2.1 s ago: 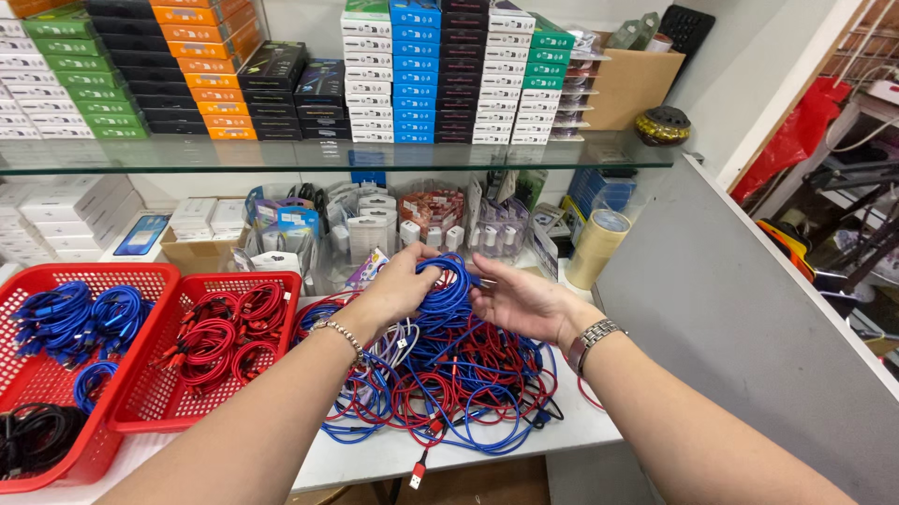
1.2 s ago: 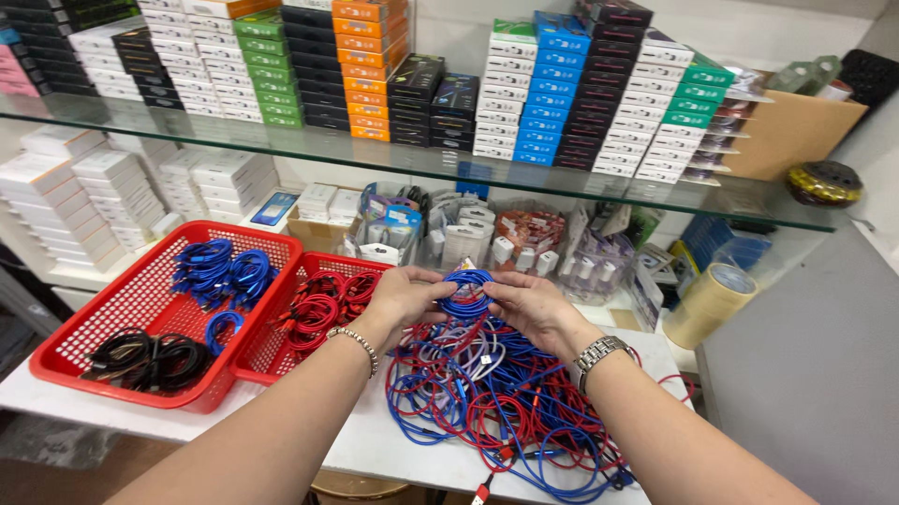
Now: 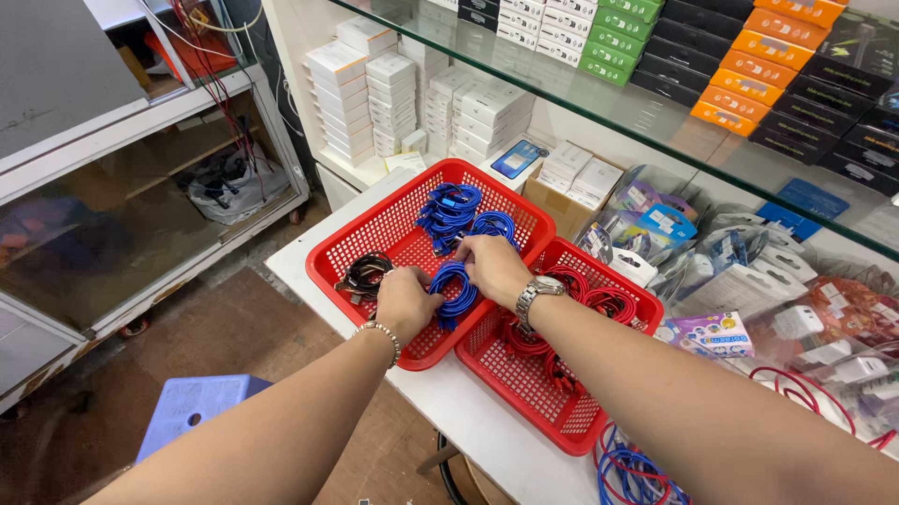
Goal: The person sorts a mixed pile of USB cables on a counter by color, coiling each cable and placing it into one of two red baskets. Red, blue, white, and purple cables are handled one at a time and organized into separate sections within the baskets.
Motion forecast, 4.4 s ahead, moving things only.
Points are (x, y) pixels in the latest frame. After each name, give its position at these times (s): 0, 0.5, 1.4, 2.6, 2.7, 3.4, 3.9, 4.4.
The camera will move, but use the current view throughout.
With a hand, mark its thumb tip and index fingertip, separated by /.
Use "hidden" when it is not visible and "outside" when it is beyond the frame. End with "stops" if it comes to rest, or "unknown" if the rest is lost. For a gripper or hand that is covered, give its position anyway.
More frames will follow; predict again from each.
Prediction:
coiled blue USB cable: (452, 290) (487, 253) (468, 327) stops
red multi-head USB cable: hidden hidden (839, 441) outside outside outside outside outside
left hand: (442, 300)/(427, 285) (486, 249)/(480, 240) (811, 442)/(770, 429) outside outside (882, 437)/outside (861, 458)/outside outside
right hand: (473, 266)/(461, 260) (498, 248)/(492, 239) outside/(876, 460) outside outside outside outside outside

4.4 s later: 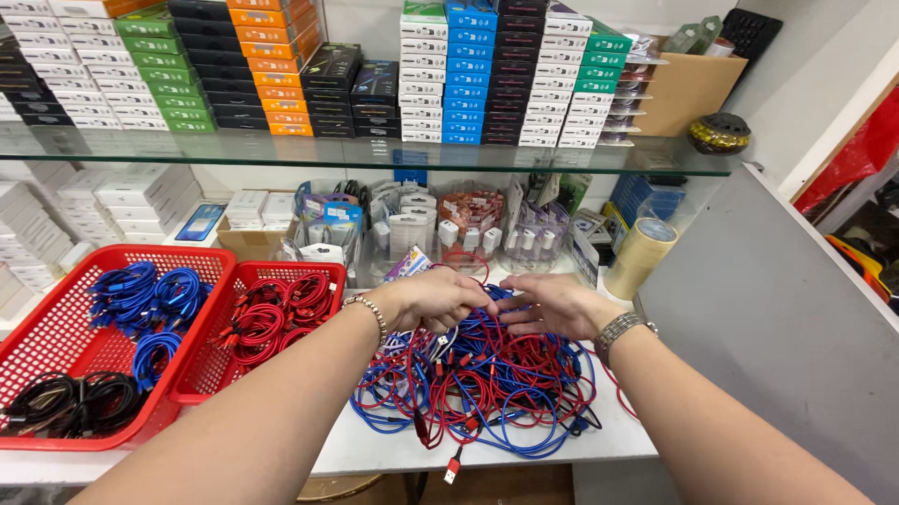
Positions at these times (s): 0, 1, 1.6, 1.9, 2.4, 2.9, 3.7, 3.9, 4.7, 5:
red multi-head USB cable: (464, 288) (455, 262) (522, 273) (544, 257) (547, 258) (531, 256) (542, 285) (536, 257) (524, 206) (507, 203)
left hand: (483, 303)/(490, 315) (425, 209)/(445, 236) (492, 238)/(504, 247) (466, 236)/(468, 245) (547, 260)/(537, 275) (470, 191)/(474, 207) (497, 258)/(494, 274) (527, 248)/(518, 265) (479, 212)/(477, 245) (481, 157)/(507, 159)
right hand: (511, 283)/(499, 287) (497, 269)/(486, 283) (567, 304)/(548, 313) (635, 270)/(622, 280) (558, 258)/(553, 273) (606, 322)/(601, 331) (597, 291)/(595, 305) (559, 268)/(548, 281) (603, 190)/(589, 203) (545, 270)/(537, 288)

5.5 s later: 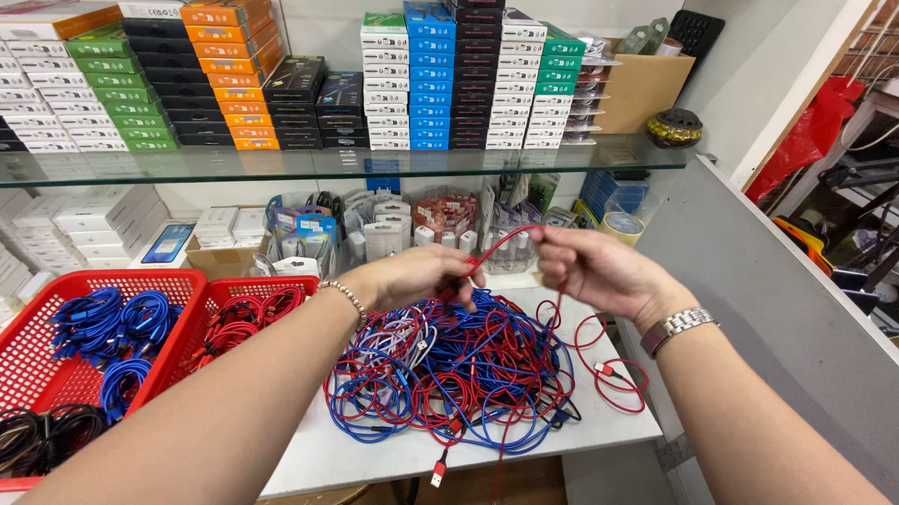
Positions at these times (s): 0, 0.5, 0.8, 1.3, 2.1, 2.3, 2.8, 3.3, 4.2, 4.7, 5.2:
red multi-head USB cable: (494, 248) (472, 250) (504, 270) (474, 247) (486, 235) (473, 285) (495, 216) (495, 269) (451, 292) (407, 292) (314, 284)
left hand: (469, 267)/(477, 285) (491, 209)/(501, 224) (503, 261)/(500, 293) (489, 224)/(495, 236) (504, 230)/(507, 242) (492, 264)/(482, 299) (486, 175)/(501, 182) (494, 229)/(489, 252) (459, 254)/(461, 279) (405, 292)/(386, 291) (321, 282)/(315, 285)
right hand: (550, 229)/(538, 244) (483, 316)/(461, 332) (562, 241)/(553, 255) (476, 317)/(456, 330) (485, 300)/(463, 313) (525, 270)/(509, 287) (494, 302)/(474, 311) (548, 262)/(534, 270) (473, 283)/(470, 283) (425, 302)/(430, 289) (325, 283)/(332, 272)

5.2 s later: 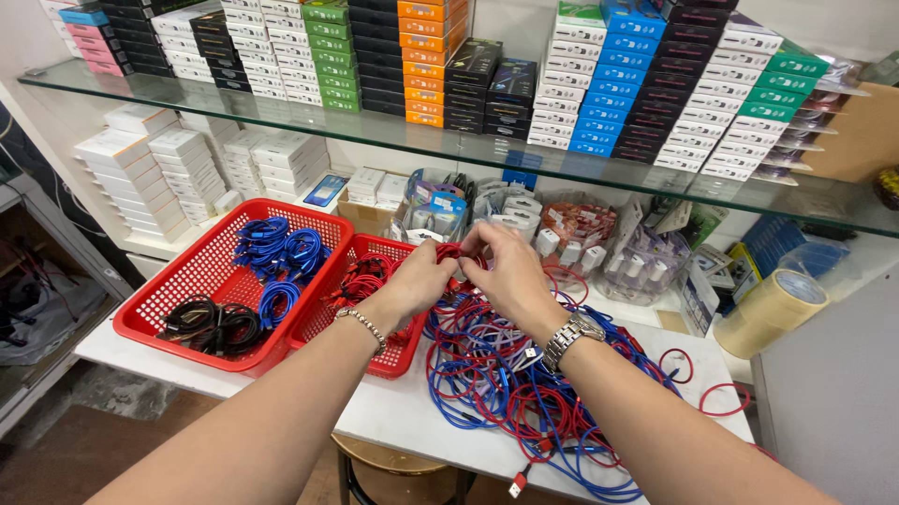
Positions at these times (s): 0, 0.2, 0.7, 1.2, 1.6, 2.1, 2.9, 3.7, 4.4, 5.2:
red multi-head USB cable: (455, 261) (423, 255) (384, 286) (383, 295) (392, 302) (404, 312) stops
loose blue USB cable: hidden hidden hidden hidden hidden hidden hidden hidden (641, 321) (608, 340)
left hand: (456, 260)/(448, 260) (422, 256)/(424, 250) (383, 299)/(386, 298) (381, 317)/(364, 306) (482, 277)/(466, 268) (524, 331)/(502, 326) (475, 274)/(468, 271) (515, 287)/(504, 282) (614, 331)/(606, 336) (603, 355)/(591, 366)
right hand: (464, 263)/(473, 254) (442, 258)/(446, 241) (402, 285)/(404, 276) (406, 281)/(401, 273) (498, 263)/(502, 263) (623, 320)/(619, 328) (563, 309)/(551, 312) (612, 364)/(628, 346) (681, 329)/(671, 316) (627, 337)/(623, 338)

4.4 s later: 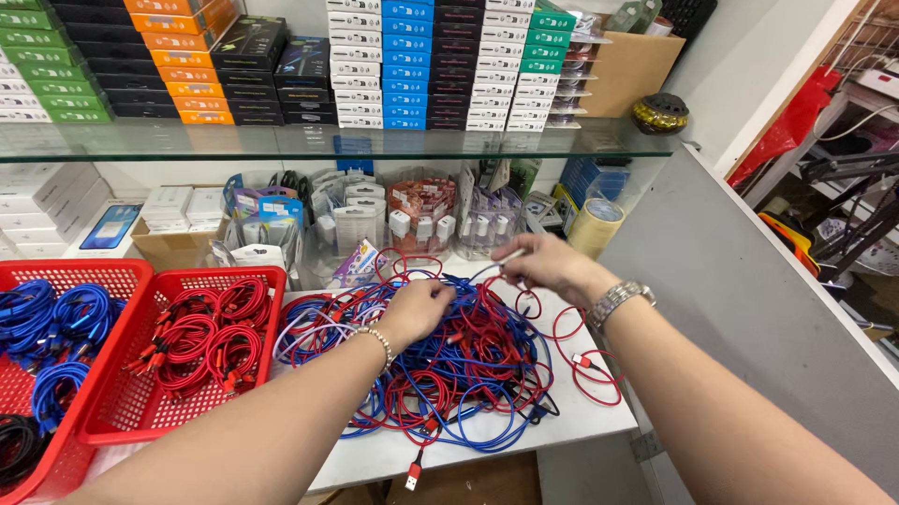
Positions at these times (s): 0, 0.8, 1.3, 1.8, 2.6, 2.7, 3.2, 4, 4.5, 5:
red multi-head USB cable: hidden hidden (524, 272) (452, 238) (405, 253) (410, 227) (415, 228) (414, 263) (413, 283) (422, 265)
loose blue USB cable: (475, 276) (457, 301) (487, 239) hidden hidden hidden hidden hidden hidden hidden
left hand: (456, 293)/(453, 300) (453, 318)/(448, 332) (469, 219)/(472, 236) (417, 230)/(437, 257) (380, 234)/(398, 246) (360, 242)/(374, 249) (417, 232)/(409, 257) (392, 262)/(391, 281) (310, 208)/(319, 222) (401, 256)/(399, 276)
right hand: (504, 274)/(496, 264) (475, 293)/(473, 294) (515, 230)/(506, 224) (469, 243)/(459, 229) (438, 275)/(440, 289) (487, 235)/(493, 244) (409, 256)/(407, 266) (441, 259)/(437, 277) (517, 342)/(524, 356) (446, 275)/(436, 283)

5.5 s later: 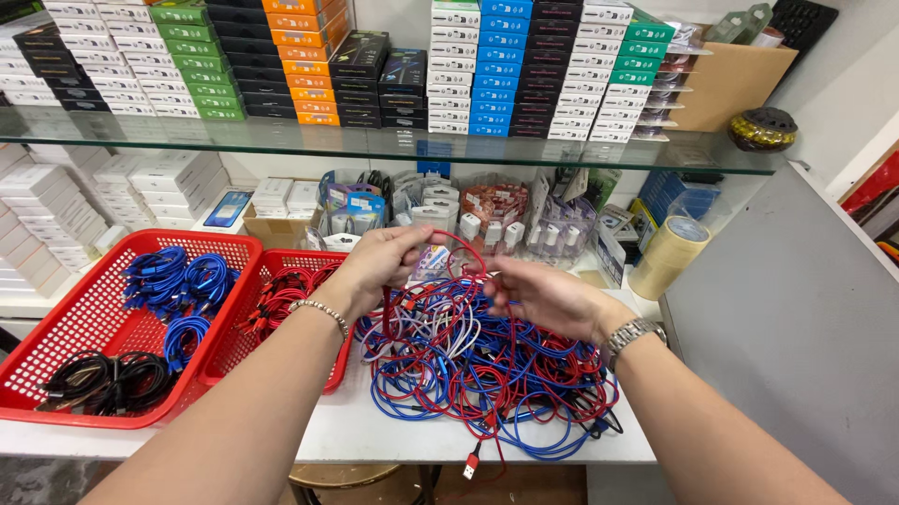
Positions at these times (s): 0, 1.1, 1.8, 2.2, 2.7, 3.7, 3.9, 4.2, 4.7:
red multi-head USB cable: (458, 244) (493, 249) (464, 260) (457, 252) (511, 265) (490, 274) (494, 295) (532, 284) (504, 298)
left hand: (429, 229)/(446, 241) (454, 246)/(461, 271) (469, 239)/(486, 240) (451, 206)/(468, 203) (508, 226)/(524, 251) (492, 243)/(513, 253) (497, 276)/(495, 301) (522, 239)/(529, 257) (500, 286)/(494, 314)
right hand: (500, 261)/(475, 272) (541, 265)/(525, 272) (474, 300)/(455, 332) (444, 364)/(450, 385) (562, 227)/(554, 239) (498, 327)/(480, 341) (522, 303)/(513, 320) (553, 277)/(550, 287) (543, 290)/(528, 305)

